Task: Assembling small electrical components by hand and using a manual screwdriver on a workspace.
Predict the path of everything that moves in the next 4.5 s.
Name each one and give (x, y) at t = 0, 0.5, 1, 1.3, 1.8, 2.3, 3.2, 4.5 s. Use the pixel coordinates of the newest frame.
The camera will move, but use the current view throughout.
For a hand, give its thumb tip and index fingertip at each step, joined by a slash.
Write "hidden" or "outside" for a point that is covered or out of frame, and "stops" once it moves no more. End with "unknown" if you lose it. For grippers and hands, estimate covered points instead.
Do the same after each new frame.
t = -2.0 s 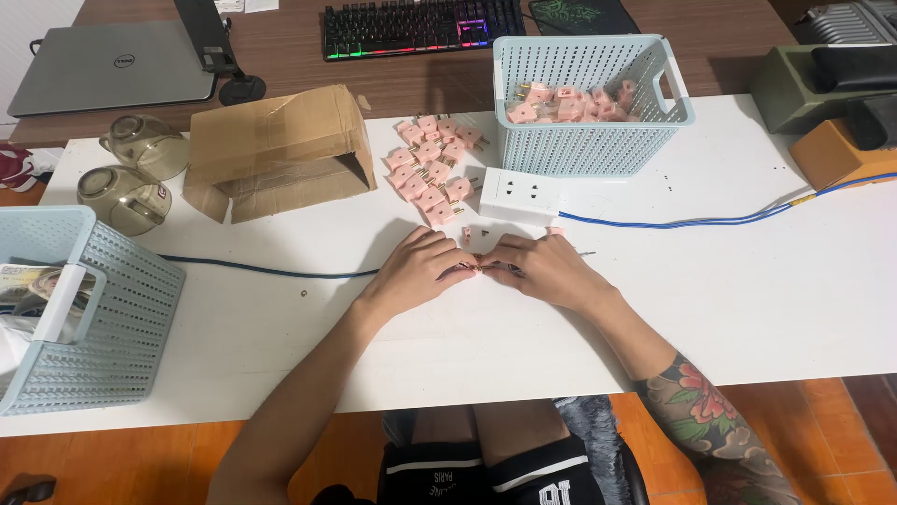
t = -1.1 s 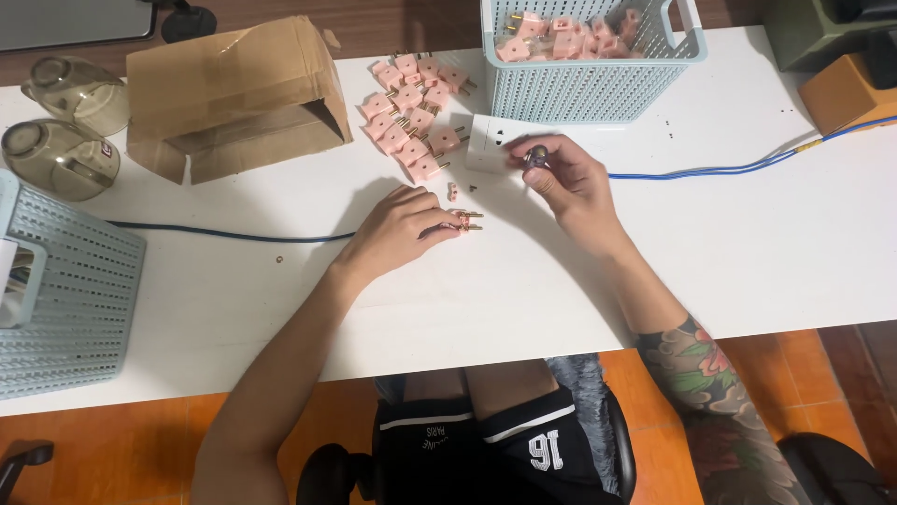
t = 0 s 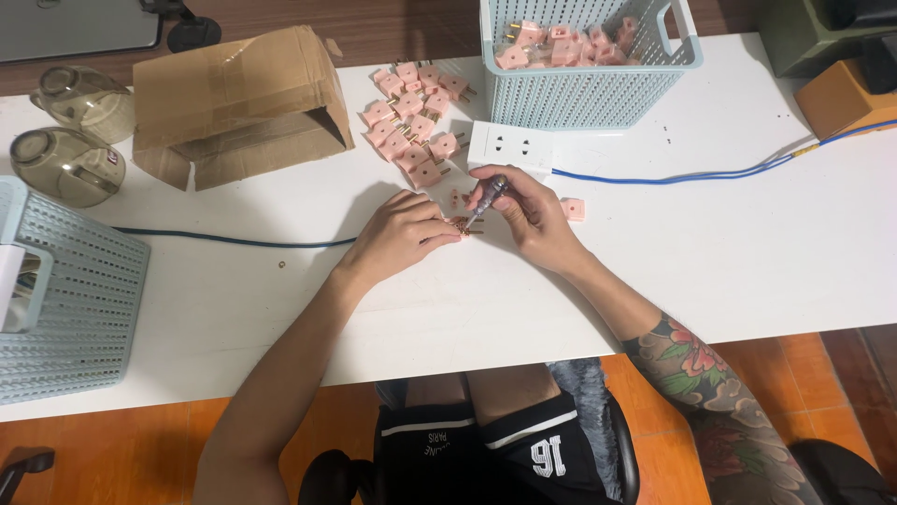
small clear-handled screwdriver: (485, 201) (480, 202) (468, 205) (467, 207) (468, 210) (465, 210) (468, 212) (495, 212)
left hand: (457, 235)/(452, 235) (458, 236)/(451, 236) (458, 234)/(448, 236) (457, 234)/(448, 235) (458, 233)/(450, 234) (461, 236)/(453, 235) (457, 233)/(450, 235) (425, 206)/(429, 198)
right hand: (490, 197)/(470, 171) (481, 203)/(465, 172) (467, 211)/(461, 180) (464, 210)/(457, 183) (465, 209)/(446, 184) (463, 215)/(454, 190) (467, 212)/(456, 195) (480, 213)/(472, 192)

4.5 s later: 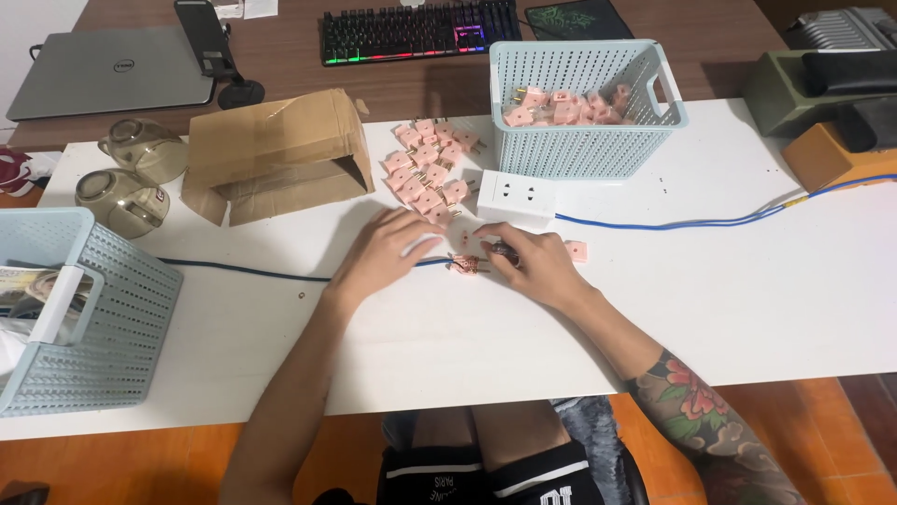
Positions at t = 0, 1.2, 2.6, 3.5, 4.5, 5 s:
pink plug body with metal prongs: (465, 264) (466, 263) (462, 263) (465, 263) (456, 250) (454, 248)
small clear-handled screwdriver: (502, 251) (478, 243) (490, 255) (486, 261) stops
left hand: (437, 244)/(441, 237) (456, 256)/(454, 235) (457, 277)/(459, 257) (457, 276)/(457, 259) (462, 262)/(457, 227) (462, 256)/(461, 249)
right hand: (488, 251)/(480, 232) (460, 248)/(465, 231) (469, 264)/(476, 246) (471, 274)/(475, 255) (465, 270)/(466, 245) (462, 268)/(464, 251)

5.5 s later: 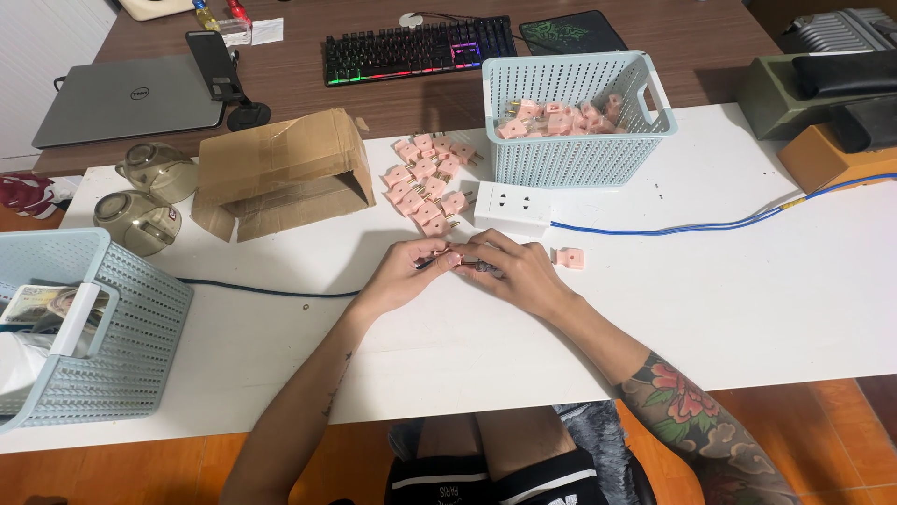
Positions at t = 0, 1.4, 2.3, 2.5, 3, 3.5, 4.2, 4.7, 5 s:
small clear-handled screwdriver: (479, 265) (499, 236) (494, 244) (486, 249) (474, 258) (486, 247) (491, 243) (493, 247) (489, 261)
left hand: (458, 254)/(463, 255) (459, 258)/(461, 237) (458, 250)/(464, 235) (458, 250)/(466, 243) (471, 261)/(473, 247) (471, 264)/(472, 252) (469, 267)/(469, 247) (468, 270)/(470, 249) (471, 277)/(475, 257)
right hand: (462, 272)/(459, 253) (501, 241)/(504, 214) (497, 248)/(495, 215) (487, 253)/(481, 223) (474, 263)/(465, 245) (489, 247)/(484, 230) (504, 241)/(499, 226) (507, 246)/(492, 236) (498, 258)/(476, 258)

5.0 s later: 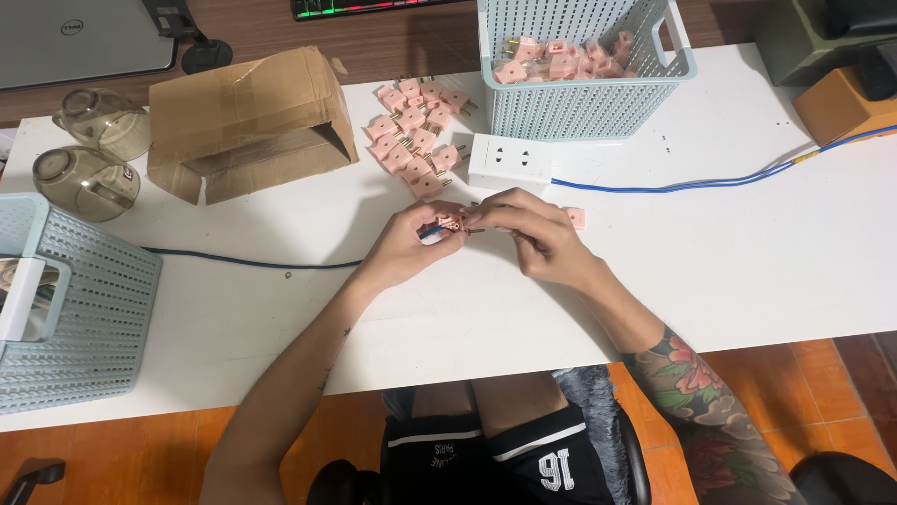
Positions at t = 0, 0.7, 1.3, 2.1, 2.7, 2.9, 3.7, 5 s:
small clear-handled screwdriver: (488, 224) (486, 218) (483, 217) (482, 219) (528, 196) (574, 193) (580, 226) (511, 228)
pink plug cover: (575, 217) (575, 217) (575, 217) (575, 217) (575, 217) (575, 217) (542, 218) (454, 228)
left hand: (465, 240)/(470, 217) (473, 240)/(476, 216) (470, 243)/(475, 217) (475, 245)/(478, 218) (470, 243)/(475, 213) (468, 243)/(477, 211) (457, 237)/(466, 187) (451, 234)/(457, 191)
right hand: (497, 220)/(473, 221) (485, 223)/(483, 210) (490, 217)/(483, 208) (495, 216)/(473, 202) (551, 191)/(542, 177) (559, 197)/(563, 168) (549, 229)/(549, 206) (458, 243)/(461, 218)

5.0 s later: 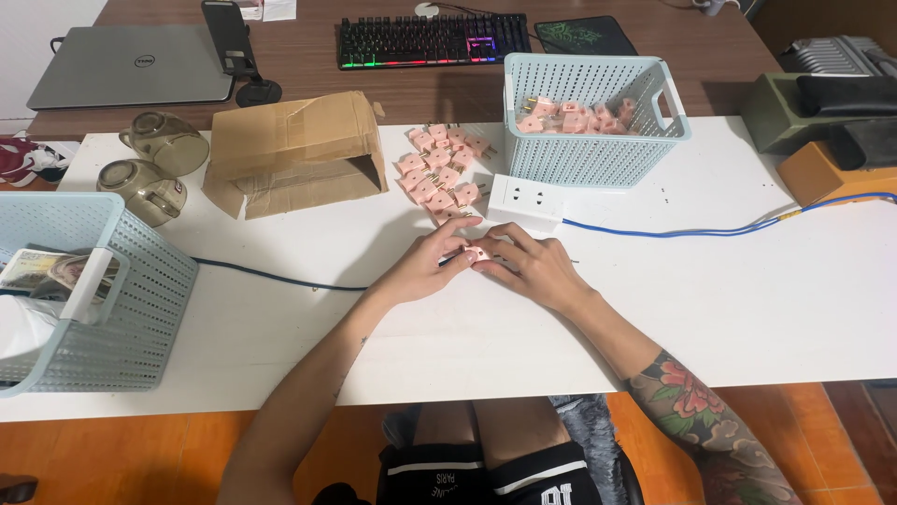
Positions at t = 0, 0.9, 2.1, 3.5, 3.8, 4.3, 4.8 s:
pink plug body with metal prongs: (474, 257) (469, 244) (472, 238) (477, 242) stops
small clear-handled screwdriver: (527, 257) (507, 253) (513, 251) stops
pink plug cover: (476, 252) (471, 241) (472, 235) (478, 240) stops
dark blue power cord: (292, 281) (301, 284) (305, 269) stops
right hand: (478, 268)/(482, 245) (481, 253)/(478, 237) (480, 251)/(481, 223) (486, 254)/(487, 226) stops

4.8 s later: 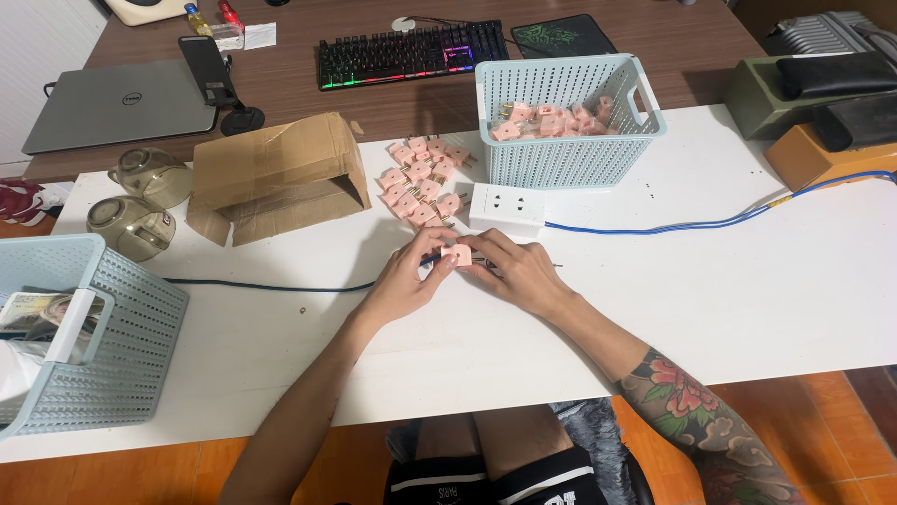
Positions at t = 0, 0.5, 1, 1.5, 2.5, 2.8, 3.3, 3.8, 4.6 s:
pink plug body with metal prongs: (457, 257) (457, 258) (458, 257) (457, 257) (463, 249) (444, 230) (435, 232) (446, 235) (459, 250)
small clear-handled screwdriver: (499, 264) (499, 265) (498, 264) (498, 264) (502, 251) (514, 236) (551, 262) (558, 266) (502, 246)
pink plug cover: (457, 254) (457, 255) (458, 255) (457, 254) (461, 249) (444, 230) (435, 231) (446, 233) (459, 248)
left hand: (458, 261)/(456, 235) (452, 255)/(456, 235) (453, 257)/(456, 235) (453, 258)/(457, 236) (467, 267)/(467, 238) (445, 240)/(446, 226) (430, 235)/(433, 224) (439, 241)/(439, 240) (451, 257)/(449, 258)
right hand: (464, 268)/(466, 242) (465, 268)/(465, 244) (464, 269)/(466, 243) (465, 269)/(466, 243) (466, 250)/(466, 219) (485, 223)/(487, 210) (483, 250)/(478, 245) (479, 255)/(480, 251) (465, 252)/(471, 239)

